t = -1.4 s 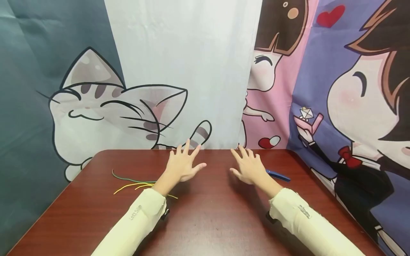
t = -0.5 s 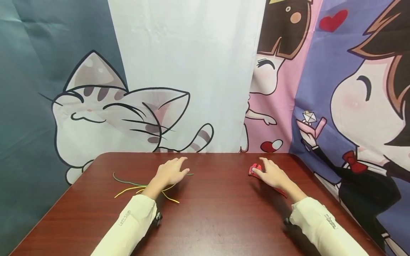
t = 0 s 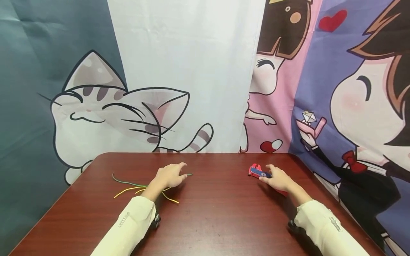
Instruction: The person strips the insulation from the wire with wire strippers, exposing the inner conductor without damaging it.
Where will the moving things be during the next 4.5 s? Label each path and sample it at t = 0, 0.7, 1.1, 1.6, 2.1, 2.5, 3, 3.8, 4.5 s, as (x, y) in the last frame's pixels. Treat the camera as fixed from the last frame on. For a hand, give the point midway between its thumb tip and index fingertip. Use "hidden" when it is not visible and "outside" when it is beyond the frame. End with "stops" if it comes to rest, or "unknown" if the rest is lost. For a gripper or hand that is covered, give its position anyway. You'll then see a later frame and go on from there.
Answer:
red and blue wire stripper: (263, 175) (265, 176) (263, 177) (262, 175) (257, 173) (248, 174) (244, 175) (240, 174) (238, 175)
green wire: (147, 186) (147, 186) (147, 186) (148, 187) (152, 183) (158, 181) (168, 180) (178, 178) (184, 176)
left hand: (186, 171) (184, 178) (184, 179) (184, 178) (183, 175) (187, 175) (196, 174) (205, 169) (212, 168)
right hand: (264, 174) (269, 181) (268, 180) (266, 177) (261, 175) (251, 178) (243, 183) (234, 184) (234, 189)

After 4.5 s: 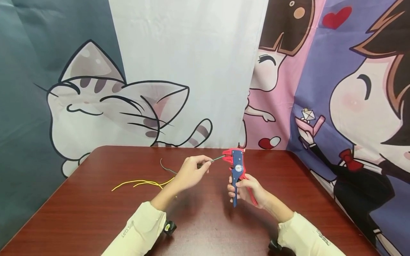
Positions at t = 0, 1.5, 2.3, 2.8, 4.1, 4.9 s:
green wire: (183, 171) (190, 165) (192, 164) (194, 164) stops
right hand: (233, 184) (231, 190) (230, 192) stops

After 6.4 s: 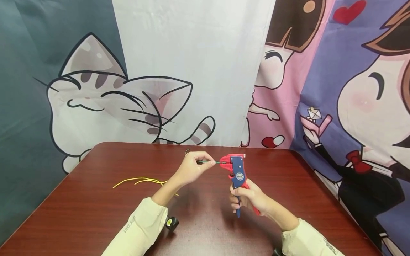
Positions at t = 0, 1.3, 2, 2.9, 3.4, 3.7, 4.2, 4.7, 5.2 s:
red and blue wire stripper: (240, 178) (239, 181) (240, 182) (256, 178) (261, 173) (243, 176) (236, 178) (237, 176) (233, 177)
green wire: (197, 161) (195, 161) (194, 162) (182, 154) (175, 150) (184, 154) (188, 157) (187, 159) (185, 159)
right hand: (232, 195) (232, 196) (233, 197) (253, 186) (252, 183) (236, 189) (229, 192) (230, 191) (226, 190)

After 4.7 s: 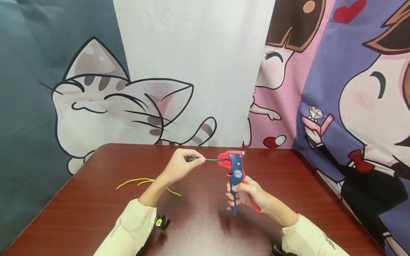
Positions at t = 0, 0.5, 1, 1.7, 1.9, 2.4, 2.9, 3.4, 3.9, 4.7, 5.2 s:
green wire: (188, 159) (185, 159) (178, 154) (180, 155) (180, 156) (178, 157) (178, 162) (174, 165) (172, 166) stops
left hand: (205, 162) (203, 161) (194, 155) (194, 155) (195, 155) (195, 157) (197, 162) (193, 166) (197, 167) (197, 173) (195, 173)
right hand: (231, 191) (228, 190) (236, 184) (235, 188) (234, 188) (233, 187) (234, 188) (230, 190) (231, 192) stops

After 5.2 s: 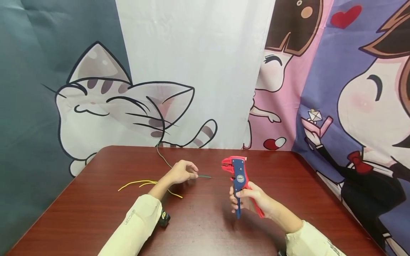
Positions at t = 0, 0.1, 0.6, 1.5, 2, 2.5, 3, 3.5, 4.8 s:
yellow wire: (155, 183) (155, 183) (155, 183) (155, 183) (161, 184) (163, 184) (171, 183) (180, 175) (192, 140)
left hand: (197, 175) (196, 175) (188, 173) (176, 179) (173, 184) (172, 187) (177, 184) (182, 178) (202, 167)

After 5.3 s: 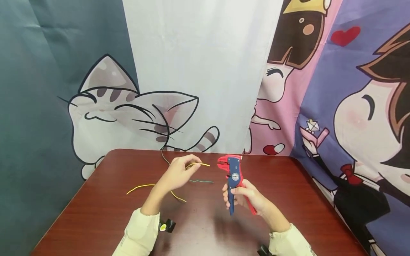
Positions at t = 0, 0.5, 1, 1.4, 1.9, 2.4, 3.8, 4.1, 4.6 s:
yellow wire: (190, 166) (195, 169) (199, 170) (202, 173) (202, 174) stops
left hand: (201, 166) (204, 168) (209, 168) (211, 170) (215, 171) (215, 171) stops
right hand: (228, 192) (231, 195) (229, 196) (228, 196) (227, 197) (227, 198) (227, 202) stops

